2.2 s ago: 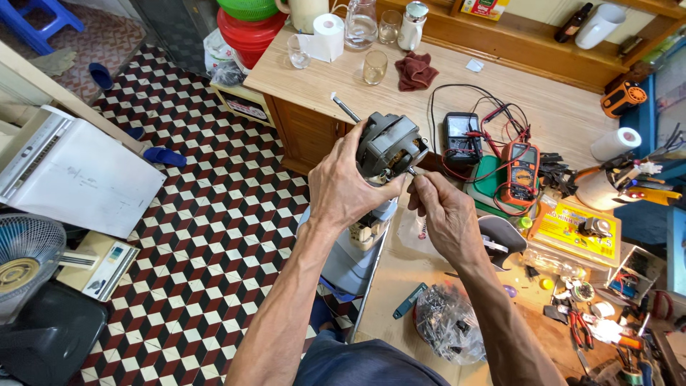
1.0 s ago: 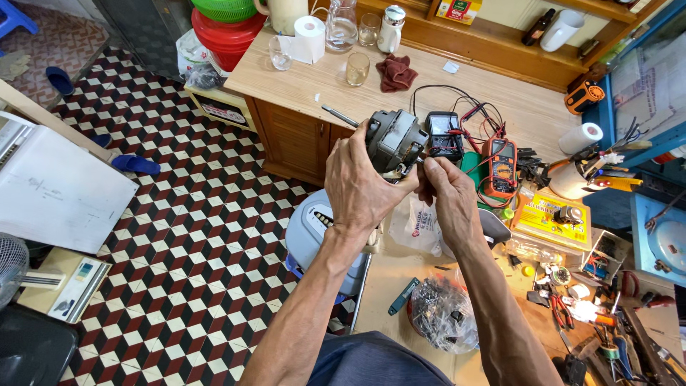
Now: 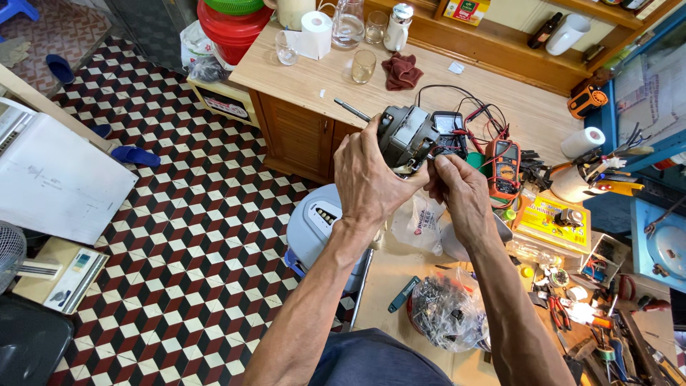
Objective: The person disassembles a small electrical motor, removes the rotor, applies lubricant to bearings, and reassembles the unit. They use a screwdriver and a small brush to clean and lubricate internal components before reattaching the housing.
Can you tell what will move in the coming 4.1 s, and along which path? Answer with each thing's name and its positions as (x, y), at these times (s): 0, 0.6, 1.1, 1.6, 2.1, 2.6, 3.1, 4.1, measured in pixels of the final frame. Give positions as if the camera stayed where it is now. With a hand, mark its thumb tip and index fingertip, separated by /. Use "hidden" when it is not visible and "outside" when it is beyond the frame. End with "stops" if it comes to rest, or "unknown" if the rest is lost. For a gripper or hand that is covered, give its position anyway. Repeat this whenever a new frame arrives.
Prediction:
right hand: (442, 158)/(429, 174) (444, 160)/(428, 170) (444, 159)/(430, 171) (443, 158)/(429, 171) (441, 157)/(427, 168) (440, 152)/(428, 163) (440, 152)/(426, 159) (438, 152)/(426, 157)

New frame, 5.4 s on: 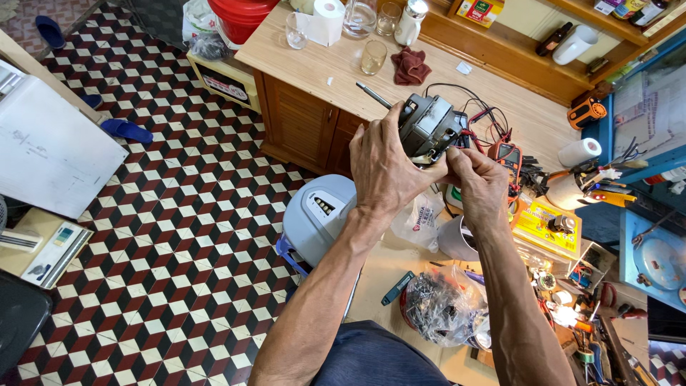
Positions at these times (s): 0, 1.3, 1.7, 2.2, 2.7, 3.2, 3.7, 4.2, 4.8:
grey motor stator housing with copper windings: (437, 130) (435, 131) (435, 131) (435, 131) (435, 131) (412, 144) (401, 143) (383, 126) (383, 126)
left hand: (445, 158)/(398, 100) (440, 158)/(397, 102) (440, 159)/(396, 102) (440, 156)/(396, 102) (439, 158)/(397, 104) (395, 175)/(400, 104) (378, 158)/(393, 88) (354, 142)/(349, 132) (354, 142)/(350, 136)
right hand: (454, 152)/(443, 152) (452, 149)/(437, 157) (451, 147)/(443, 164) (450, 146)/(442, 167) (452, 147)/(443, 169) (446, 155)/(458, 112) (397, 180)/(429, 114) (372, 152)/(435, 122) (370, 153)/(425, 133)

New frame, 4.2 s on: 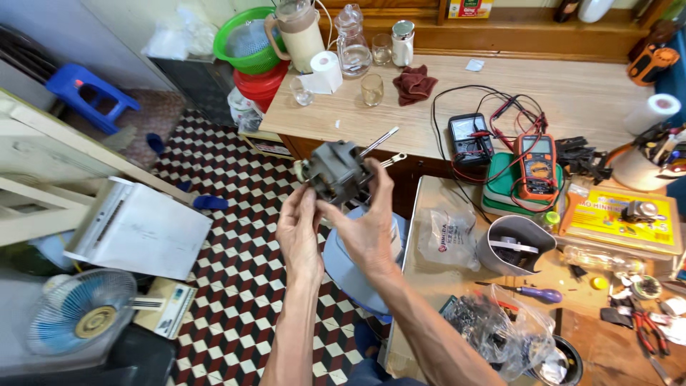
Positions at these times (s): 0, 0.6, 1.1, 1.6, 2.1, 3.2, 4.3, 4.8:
grey motor stator housing with copper windings: (330, 175) (333, 173) (331, 174) (331, 172) (331, 172) (326, 172) (385, 174) (383, 172)
motor front cover with rotor and shaft: (354, 163) (369, 159) (366, 157) (366, 157) (366, 155) (361, 156) (347, 173) (339, 174)
left hand: (310, 196)/(309, 185) (312, 195)/(310, 189) (308, 194)/(308, 191) (309, 196)/(307, 192) (308, 196)/(307, 193) (305, 197)/(305, 193) (388, 219)/(338, 170) (363, 221)/(327, 171)
right hand: (319, 205)/(374, 158) (323, 204)/(372, 170) (322, 205)/(369, 169) (322, 205)/(369, 168) (322, 205)/(369, 167) (319, 204)/(366, 165) (364, 212)/(403, 138) (362, 206)/(391, 141)

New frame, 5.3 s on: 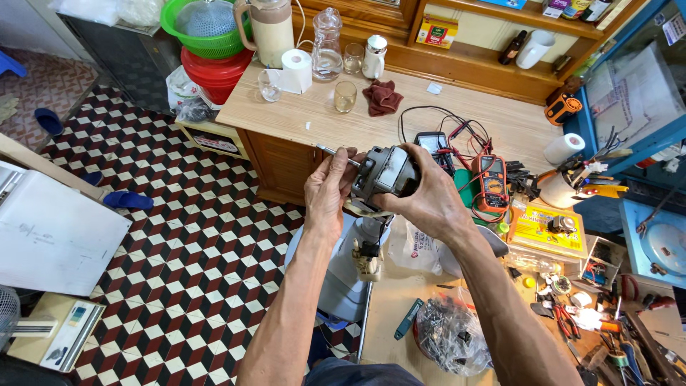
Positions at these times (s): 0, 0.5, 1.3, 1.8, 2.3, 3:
grey motor stator housing with copper windings: (399, 175) (411, 182) (432, 210) (436, 220) (440, 237) (391, 258)
motor front cover with rotor and shaft: (368, 174) (372, 176) (378, 176) (381, 176) (376, 172) (376, 172)
left hand: (342, 153)/(356, 154) (344, 152)/(354, 149) (346, 151)/(355, 150) (351, 152)/(359, 152) (330, 227)/(339, 229) (372, 250)/(389, 244)
right hand: (380, 204)/(401, 150) (392, 211)/(417, 158) (416, 234)/(440, 185) (426, 242)/(454, 197) (425, 259)/(466, 225) (365, 290)/(425, 250)

